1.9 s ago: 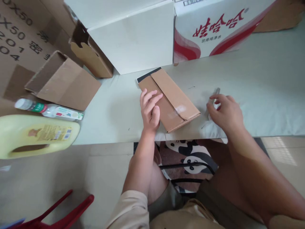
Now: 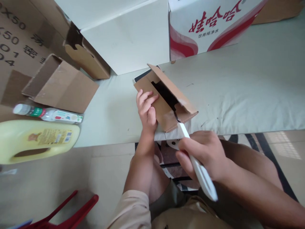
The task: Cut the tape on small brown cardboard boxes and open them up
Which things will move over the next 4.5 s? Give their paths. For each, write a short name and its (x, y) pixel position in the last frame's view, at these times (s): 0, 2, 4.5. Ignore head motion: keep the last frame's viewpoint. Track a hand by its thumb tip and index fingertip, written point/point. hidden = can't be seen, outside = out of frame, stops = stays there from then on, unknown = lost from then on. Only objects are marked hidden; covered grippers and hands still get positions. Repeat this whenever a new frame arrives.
small brown cardboard box: (166, 99) (172, 90) (168, 90)
white utility knife: (196, 160) hidden (199, 110)
left hand: (151, 107)/(158, 97) (157, 117)/(154, 107) (143, 107)/(139, 99)
right hand: (178, 151)/(185, 158) (189, 111)/(202, 90) (213, 93)/(195, 97)

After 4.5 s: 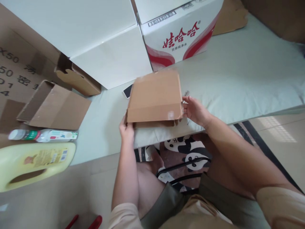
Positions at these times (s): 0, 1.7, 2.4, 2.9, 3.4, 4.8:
small brown cardboard box: (155, 97) (229, 23) stops
small brown cardboard box: (56, 107) (56, 107) (56, 107) (38, 127) (67, 116) (153, 140)
left hand: (132, 116)/(128, 109) (138, 115)/(141, 118) (111, 124)/(116, 128) (99, 125)/(104, 130) (77, 144)/(83, 143) unknown

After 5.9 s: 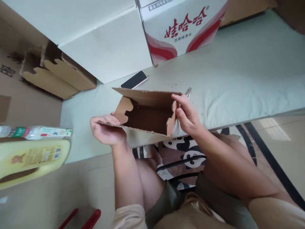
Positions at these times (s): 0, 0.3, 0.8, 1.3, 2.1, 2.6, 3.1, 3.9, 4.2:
white utility knife: (188, 94) (188, 94) (188, 94) (188, 94) (188, 94) (188, 94) (188, 94) (188, 94) (187, 102)
small brown cardboard box: (145, 113) (158, 119) (159, 118) (158, 117) (149, 112) (146, 102) (150, 97) (159, 103) (158, 105)
left hand: (92, 125)/(105, 124) (100, 129)/(112, 131) (117, 115)/(115, 110) (127, 114)/(129, 107) unknown
right hand: (177, 111)/(168, 97) (182, 118)/(183, 99) (190, 116)/(178, 114) (187, 116)/(178, 116) (176, 114)/(170, 117) (175, 120)/(168, 103) (174, 127)/(169, 110) (181, 108)/(177, 101) (186, 110)/(186, 101)

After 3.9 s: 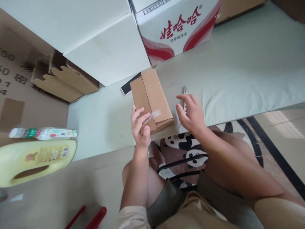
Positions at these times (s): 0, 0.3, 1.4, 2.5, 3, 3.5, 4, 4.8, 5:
white utility knife: (184, 101) (184, 100) (169, 143) (162, 151) (173, 161) (190, 179) (191, 110) (181, 99) (189, 89)
small brown cardboard box: (152, 102) (151, 103) (151, 100) (153, 98) (152, 98) (152, 98) (140, 95) (143, 97) (142, 97)
right hand: (177, 106)/(174, 99) (184, 109)/(183, 99) (158, 132)/(162, 138) (153, 131)/(151, 139) unknown

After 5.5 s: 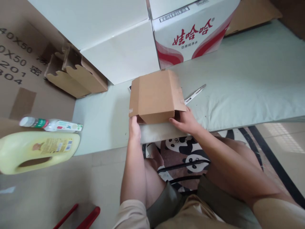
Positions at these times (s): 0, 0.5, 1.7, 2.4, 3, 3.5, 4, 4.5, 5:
small brown cardboard box: (156, 97) (157, 96) (160, 112) (158, 127) (170, 128) (152, 108) (154, 109) (176, 108) hidden
left hand: (135, 111)/(138, 107) (126, 112)/(133, 110) unknown
right hand: (170, 119)/(170, 107) (170, 114)/(178, 104) (198, 105)/(204, 115) (188, 104)/(189, 99) (192, 98)/(190, 101) (193, 97)/(186, 101) (192, 97)/(191, 101) (215, 108)/(216, 113) unknown

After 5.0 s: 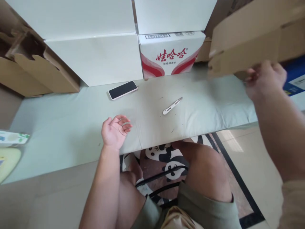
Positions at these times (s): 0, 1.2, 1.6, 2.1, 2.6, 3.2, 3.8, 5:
white utility knife: (172, 106) (168, 109) (132, 101) (7, 70) (2, 73) (1, 76) outside outside
small brown cardboard box: (47, 67) (47, 67) (47, 67) (49, 73) (62, 76) (61, 79) (59, 81) (59, 84)
small brown cardboard box: (19, 75) (19, 75) (19, 75) (19, 75) (19, 75) (19, 75) (19, 75) (22, 92)
left hand: (111, 115)/(123, 118) (73, 124)/(85, 128) (66, 128)/(70, 130) (61, 135)/(61, 136) (65, 133)/(65, 136) (68, 133)/(67, 137) (62, 132)/(63, 137) (63, 134)/(61, 138)

